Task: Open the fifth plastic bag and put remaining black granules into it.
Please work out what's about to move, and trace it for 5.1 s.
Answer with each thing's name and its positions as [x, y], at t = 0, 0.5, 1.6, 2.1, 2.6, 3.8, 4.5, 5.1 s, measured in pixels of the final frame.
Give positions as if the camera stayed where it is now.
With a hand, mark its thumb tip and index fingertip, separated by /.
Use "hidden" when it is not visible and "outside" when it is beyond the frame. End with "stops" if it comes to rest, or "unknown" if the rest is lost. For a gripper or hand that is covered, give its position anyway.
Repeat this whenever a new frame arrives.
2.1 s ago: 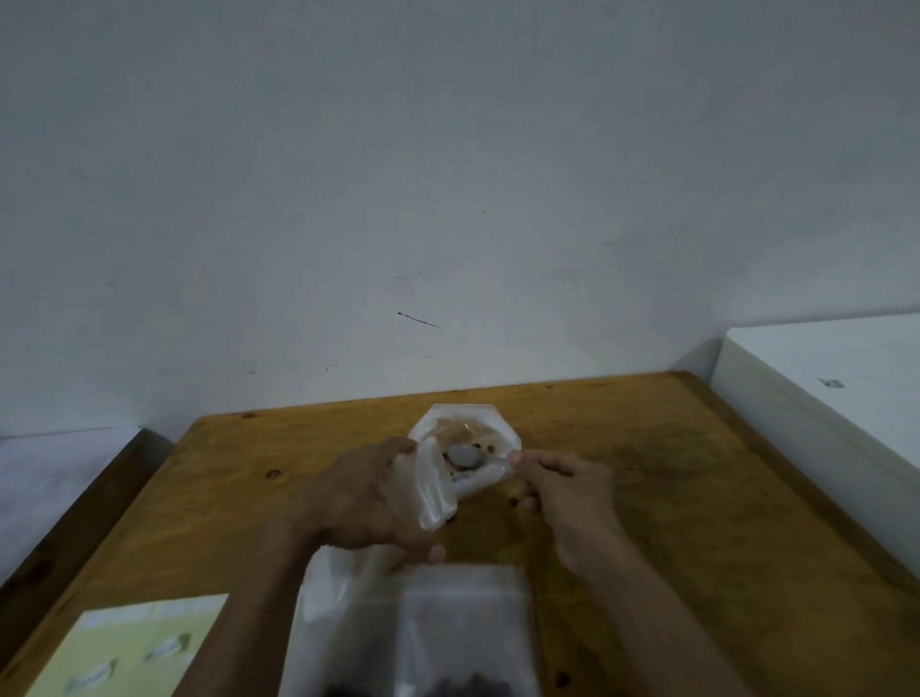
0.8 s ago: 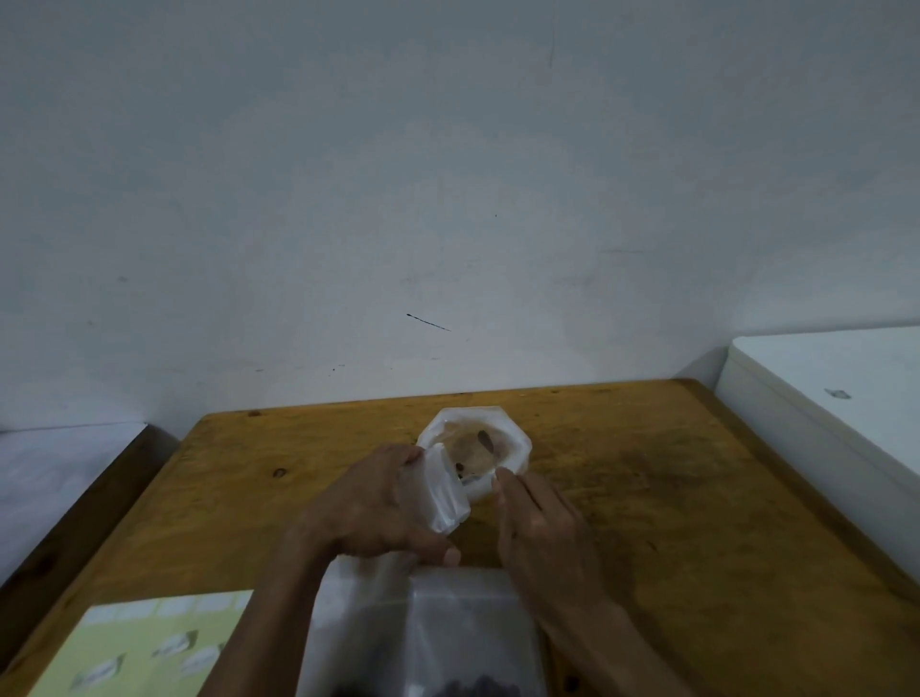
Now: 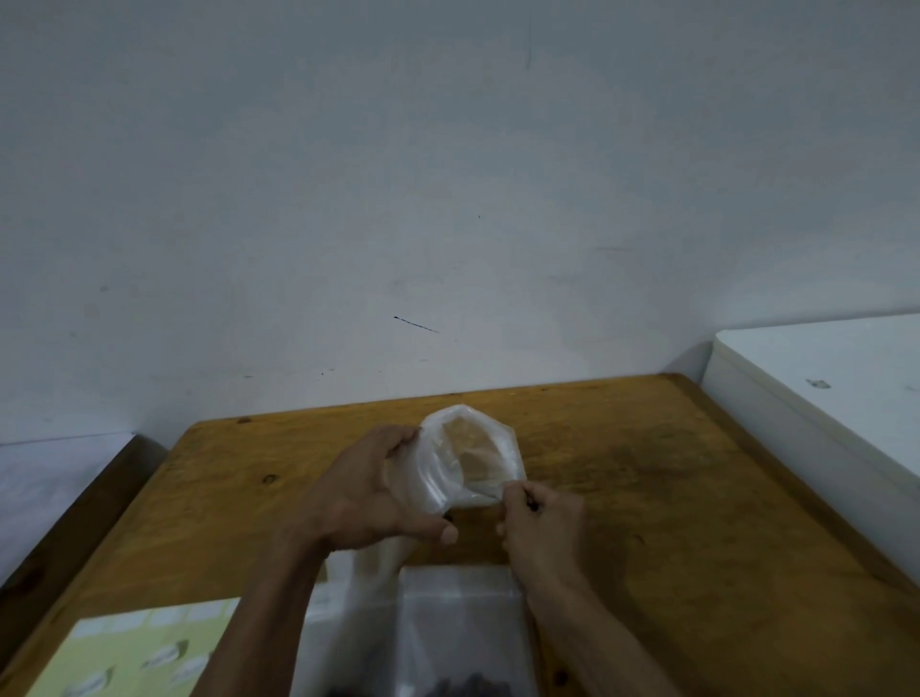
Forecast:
metal spoon: [486, 493] [493, 483] [498, 443] [494, 494] [497, 471] [487, 478] [486, 470] [491, 492]
zip pouch of black granules: [411, 492] [393, 505] [397, 504] [413, 492] [391, 512] [389, 492] [380, 505] [397, 496]
left hand: [455, 534]/[421, 425] [426, 557]/[394, 447] [434, 546]/[392, 448] [455, 536]/[413, 428] [425, 562]/[386, 454] [428, 538]/[392, 432] [416, 555]/[383, 448] [434, 552]/[412, 439]
right hand: [511, 486]/[494, 503] [521, 485]/[507, 488] [528, 430]/[513, 439] [512, 479]/[491, 492] [532, 464]/[516, 476] [518, 460]/[504, 485] [509, 471]/[497, 473] [517, 485]/[501, 492]

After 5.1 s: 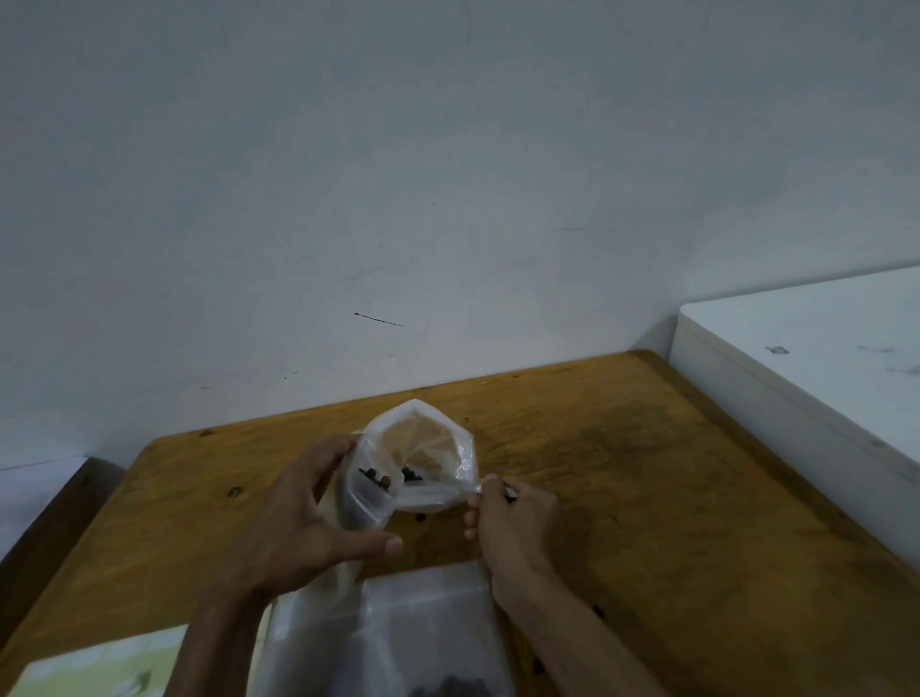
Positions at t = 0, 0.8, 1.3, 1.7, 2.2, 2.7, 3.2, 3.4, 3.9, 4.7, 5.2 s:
metal spoon: [463, 486] [469, 461] [479, 455] [460, 456] [481, 479] [474, 486] [481, 467] [482, 474] [474, 471] [483, 474] [486, 484]
zip pouch of black granules: [361, 500] [358, 528] [359, 524] [372, 517] [391, 511] [399, 495] [368, 503] [372, 502] [368, 521] [374, 521] [383, 479]
left hand: [401, 555]/[375, 440] [387, 593]/[362, 464] [394, 584]/[361, 455] [408, 578]/[372, 449] [430, 570]/[393, 433] [429, 562]/[397, 425] [401, 569]/[368, 435] [402, 562]/[370, 435] [401, 580]/[368, 452] [409, 578]/[375, 448] [417, 545]/[395, 417]
right hand: [488, 476]/[473, 485] [494, 452]/[482, 457] [511, 441]/[498, 448] [474, 469]/[468, 468] [501, 487]/[494, 517] [499, 494]/[489, 512] [510, 454]/[494, 482] [512, 461]/[498, 491] [504, 469]/[492, 474] [513, 464]/[503, 493] [509, 476]/[502, 494]

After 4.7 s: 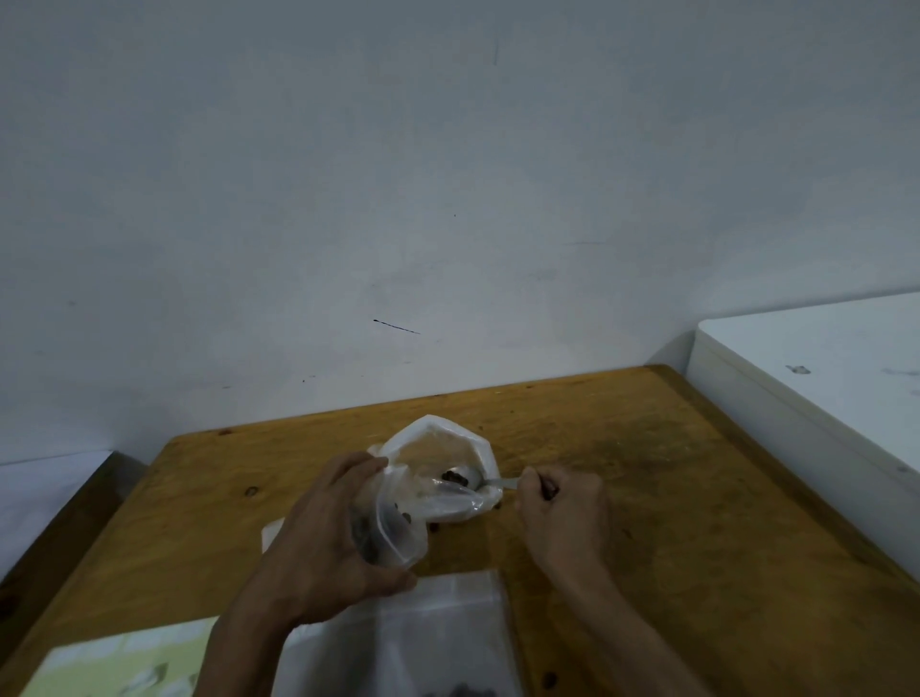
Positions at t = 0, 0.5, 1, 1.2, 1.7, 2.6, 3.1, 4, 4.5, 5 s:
metal spoon: [497, 483] [498, 493] [485, 496] [485, 494] [480, 488] [483, 442] [457, 413] [556, 430] stops
zip pouch of black granules: [390, 525] [401, 483] [382, 501] [375, 499] [369, 511] [376, 505] [371, 490] [372, 471] [337, 473] [346, 502]
left hand: [422, 583]/[392, 452] [432, 550]/[413, 423] [416, 556]/[387, 443] [416, 546]/[391, 448] [412, 558]/[384, 454] [418, 545]/[377, 441] [420, 506]/[379, 428] [426, 476]/[387, 400] [388, 476]/[314, 386] [265, 458]/[285, 458]
right hand: [528, 474]/[517, 502] [523, 486]/[516, 503] [516, 495]/[507, 505] [514, 492]/[505, 498] [510, 486]/[500, 491] [523, 439]/[514, 449] [486, 404]/[478, 419] [575, 441]/[574, 464] [394, 438]/[406, 408] [387, 418]/[384, 420]

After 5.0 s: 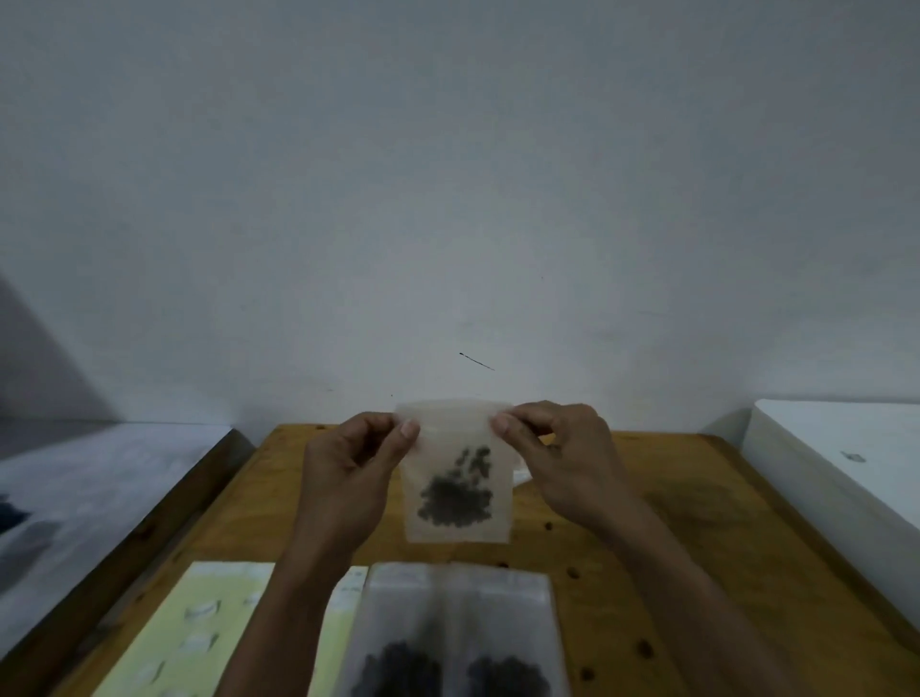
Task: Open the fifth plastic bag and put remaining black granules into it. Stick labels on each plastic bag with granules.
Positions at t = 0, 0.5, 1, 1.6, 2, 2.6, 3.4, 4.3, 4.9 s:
zip pouch of black granules: [457, 471] [494, 562] [423, 606] [125, 650] [56, 654] [49, 646] [239, 560] [294, 511] [321, 450]
small white label: hidden hidden hidden hidden hidden [211, 590] [239, 517] [294, 475] [325, 427]
left hand: [411, 427]/[418, 432] [472, 496]/[475, 502] [378, 541]/[390, 563] [29, 606]/[93, 592] outside/[8, 588] outside/[6, 586] [228, 515]/[229, 507] [290, 476]/[270, 457] [310, 456]/[279, 431]
right hand: [496, 416]/[489, 420] [495, 495]/[491, 484] [472, 529]/[467, 534] [252, 541]/[250, 544] [220, 580]/[237, 586] [202, 575]/[216, 593] [229, 507]/[244, 513] [291, 474]/[315, 437] [331, 445]/[357, 424]

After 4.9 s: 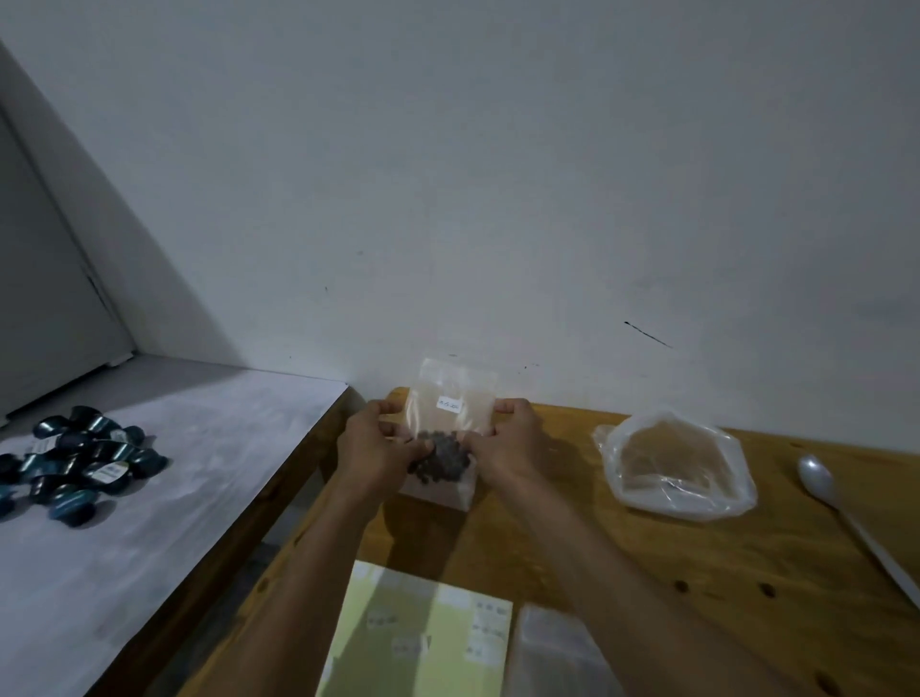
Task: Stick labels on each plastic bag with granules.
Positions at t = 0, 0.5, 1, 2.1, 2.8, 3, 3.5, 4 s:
zip pouch of black granules: [446, 434] [433, 447] stops
zip pouch of black granules: outside outside outside outside outside outside [182, 694] [275, 688]
small white label: [448, 404] [436, 424] stops
small white label: hidden hidden hidden [409, 696] [388, 653] [384, 644] [374, 625] [261, 611]
left hand: [434, 442]/[398, 406] [420, 445]/[394, 417] [469, 552]/[453, 521] [707, 649]/[699, 663] [300, 590]/[343, 581] [129, 591]/[177, 605] [112, 589]/[152, 598] [223, 569]/[260, 574]
right hand: [459, 431]/[489, 406] [458, 438]/[476, 413] [534, 553]/[539, 539] outside/[806, 649] [450, 538]/[442, 584] [404, 584]/[439, 625] [368, 614]/[403, 623] [269, 595]/[294, 599]

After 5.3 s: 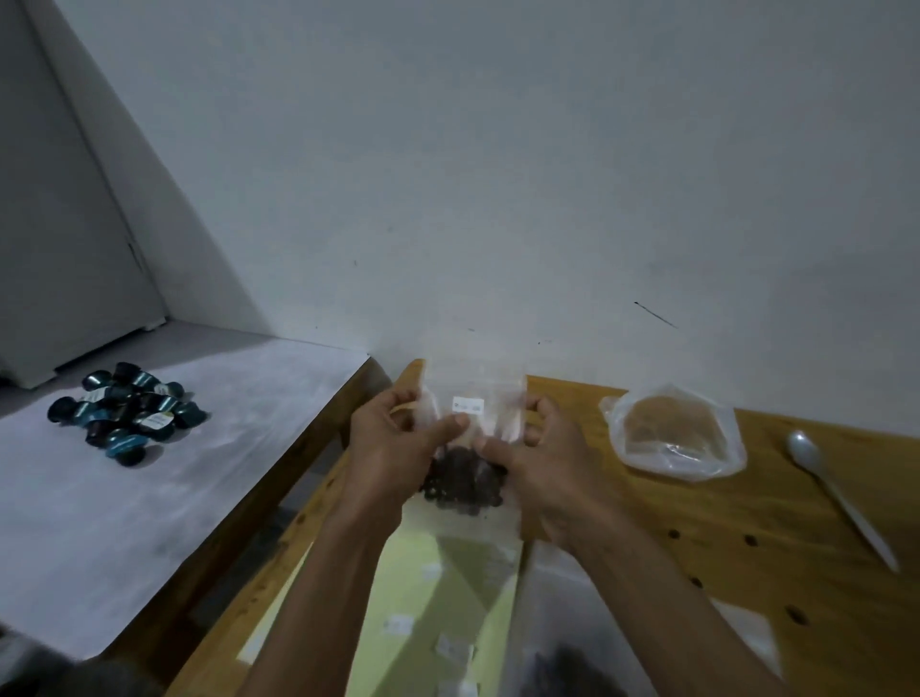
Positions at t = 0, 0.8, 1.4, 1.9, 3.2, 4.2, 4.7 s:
zip pouch of black granules: [469, 453] [518, 422] stops
zip pouch of black granules: [568, 647] [568, 647] [568, 647] [547, 653] [285, 622] [365, 621] [386, 613]
small white label: [467, 405] [521, 399] stops
small white label: [436, 583] [436, 583] [436, 583] [436, 583] [396, 627] [326, 580] [356, 561]
left hand: [469, 419]/[439, 394] [510, 410]/[497, 393] [535, 496]/[503, 462] [573, 595]/[531, 527] [207, 559]/[225, 576] [301, 544]/[331, 553] [362, 569]/[362, 549]
right hand: [475, 442]/[501, 405] [529, 412]/[555, 395] [577, 502]/[578, 472] [612, 602]/[616, 536] [378, 619]/[425, 611] [333, 564]/[344, 560] [344, 553]/[389, 504]

